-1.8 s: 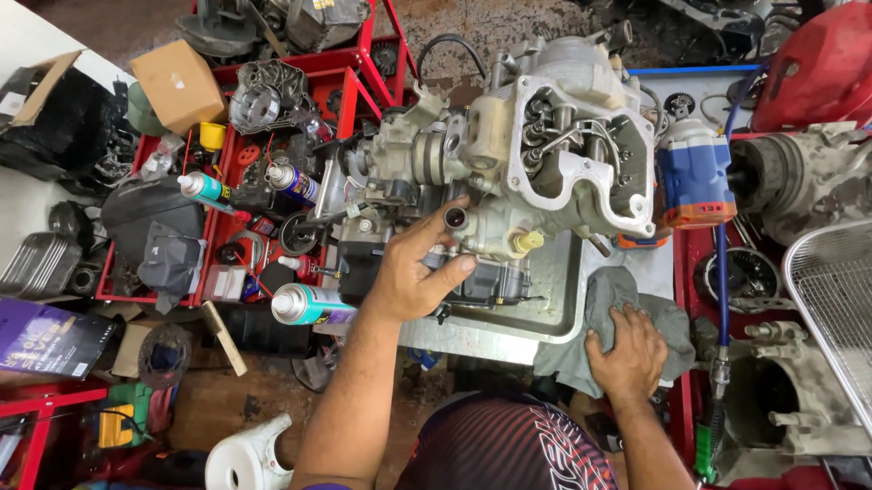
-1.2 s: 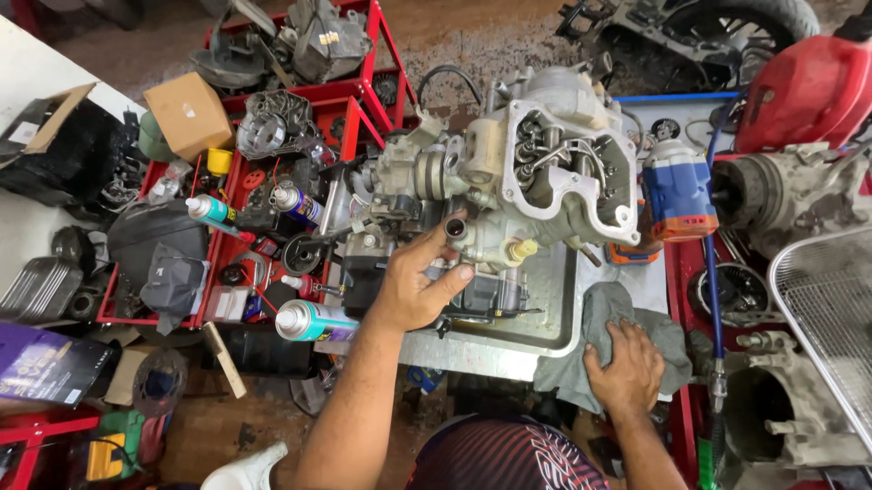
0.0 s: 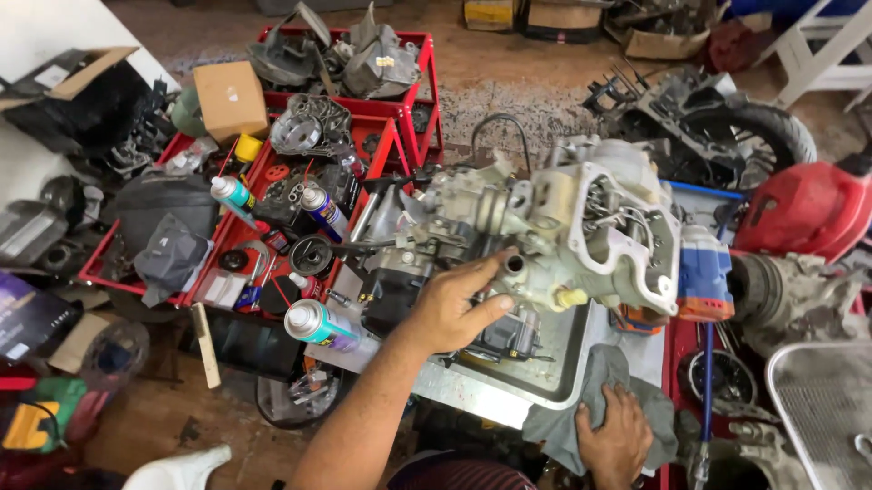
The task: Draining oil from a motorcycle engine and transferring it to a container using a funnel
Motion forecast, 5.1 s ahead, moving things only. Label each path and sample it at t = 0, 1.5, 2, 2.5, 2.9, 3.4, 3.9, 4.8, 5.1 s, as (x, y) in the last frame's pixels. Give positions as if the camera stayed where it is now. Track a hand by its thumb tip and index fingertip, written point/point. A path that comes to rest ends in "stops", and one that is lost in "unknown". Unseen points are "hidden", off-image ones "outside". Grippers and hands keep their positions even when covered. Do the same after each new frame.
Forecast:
small light grey rag: hidden hidden hidden hidden hidden hidden hidden (600, 436) (592, 420)
left hand: (506, 302)/(511, 249) (485, 317)/(483, 243) (489, 336)/(493, 254) (507, 317)/(502, 229) (500, 292)/(500, 230) (502, 286)/(508, 235) (524, 289)/(521, 232) (502, 300)/(504, 244) (498, 301)/(497, 250)
right hand: (582, 409)/(609, 388) (586, 456)/(615, 428) (588, 404)/(618, 374) (588, 388)/(614, 369) (592, 383)/(617, 364) (593, 389)/(618, 369) (594, 391)/(616, 369) (643, 389)/(662, 392) (669, 376)/(675, 378)

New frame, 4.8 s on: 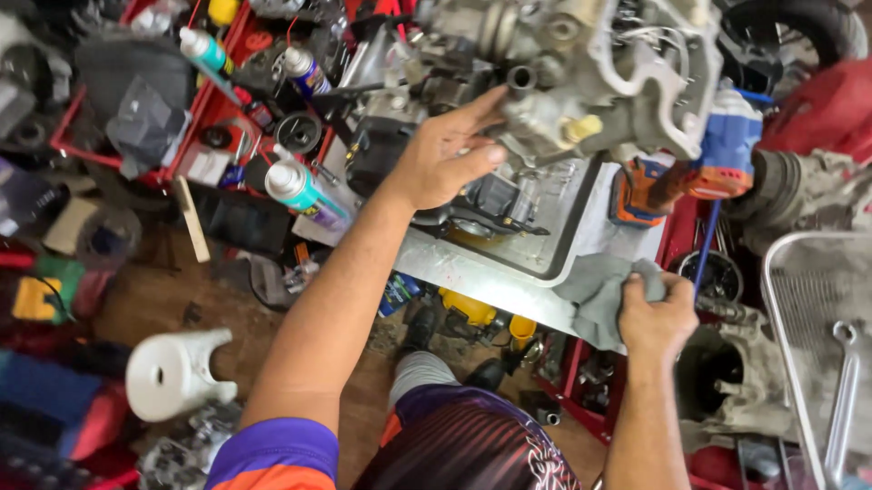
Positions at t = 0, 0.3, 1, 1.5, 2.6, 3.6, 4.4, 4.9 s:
large dark grey rag: (616, 289) (631, 286) (668, 272) (624, 281) stops
small light grey rag: (589, 324) (581, 313) (569, 305) (484, 330) (484, 330) (484, 330) (512, 355) (645, 231)
left hand: (499, 161)/(505, 92) (493, 163)/(497, 96) (487, 153)/(488, 86) (483, 155)/(488, 94) (481, 163)/(486, 107) (314, 159)/(333, 148) unknown
right hand: (639, 279)/(658, 282) (670, 265)/(674, 269) (724, 269)/(689, 250) (493, 177)/(488, 155) (516, 199)/(508, 169) (515, 334)/(525, 328) (497, 368)/(506, 355) (621, 266)/(638, 252)

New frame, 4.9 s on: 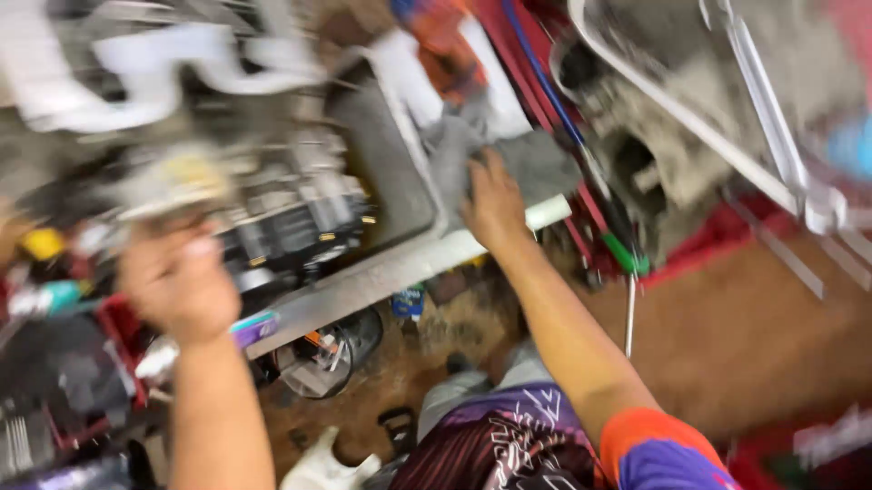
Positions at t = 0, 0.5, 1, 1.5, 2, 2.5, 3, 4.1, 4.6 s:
small light grey rag: (456, 147) (424, 180) (417, 169) stops
left hand: (210, 228)/(182, 224) (191, 229)/(136, 185) (171, 245)/(117, 196) (188, 243)/(127, 187) (178, 241)/(125, 188) (128, 266)/(80, 216) (95, 213)/outside (87, 197)/outside (96, 213)/outside
right hand: (465, 191)/(467, 168) (441, 247)/(425, 220) (460, 224)/(459, 207) (458, 239)/(454, 226) (476, 242)/(471, 228) (480, 231)/(482, 221) (424, 265)/(425, 254) (443, 269)/(445, 257) (444, 271)/(445, 257)

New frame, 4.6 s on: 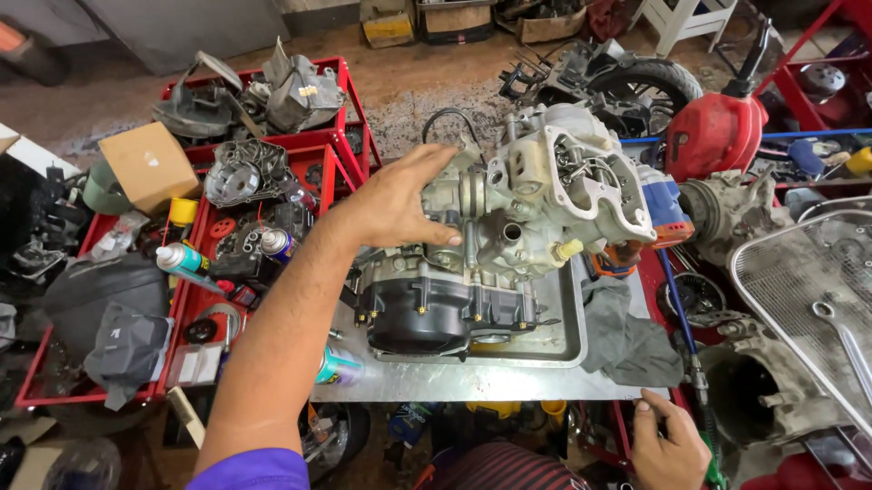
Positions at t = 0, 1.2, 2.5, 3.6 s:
left hand: (451, 244)/(451, 147) (447, 254)/(431, 232) (428, 247)/(420, 240) (351, 417)/(337, 401)
right hand: (645, 407)/(650, 395) (642, 393)/(646, 375) (643, 407)/(648, 392) (533, 422)/(554, 393)

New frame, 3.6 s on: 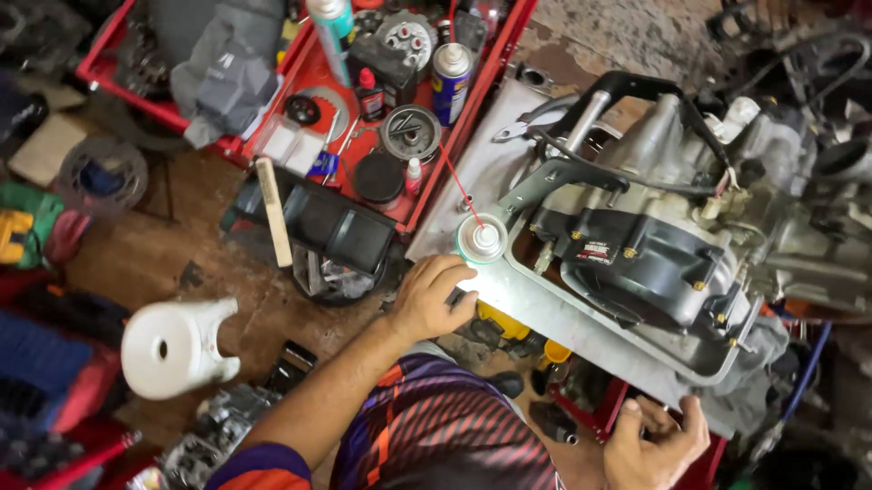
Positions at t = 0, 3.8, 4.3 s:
left hand: (472, 294)/(471, 272) (461, 253)/(460, 247) (463, 254)/(462, 248)
right hand: (638, 405)/(693, 400) (768, 381)/(778, 384) (757, 375)/(784, 377)

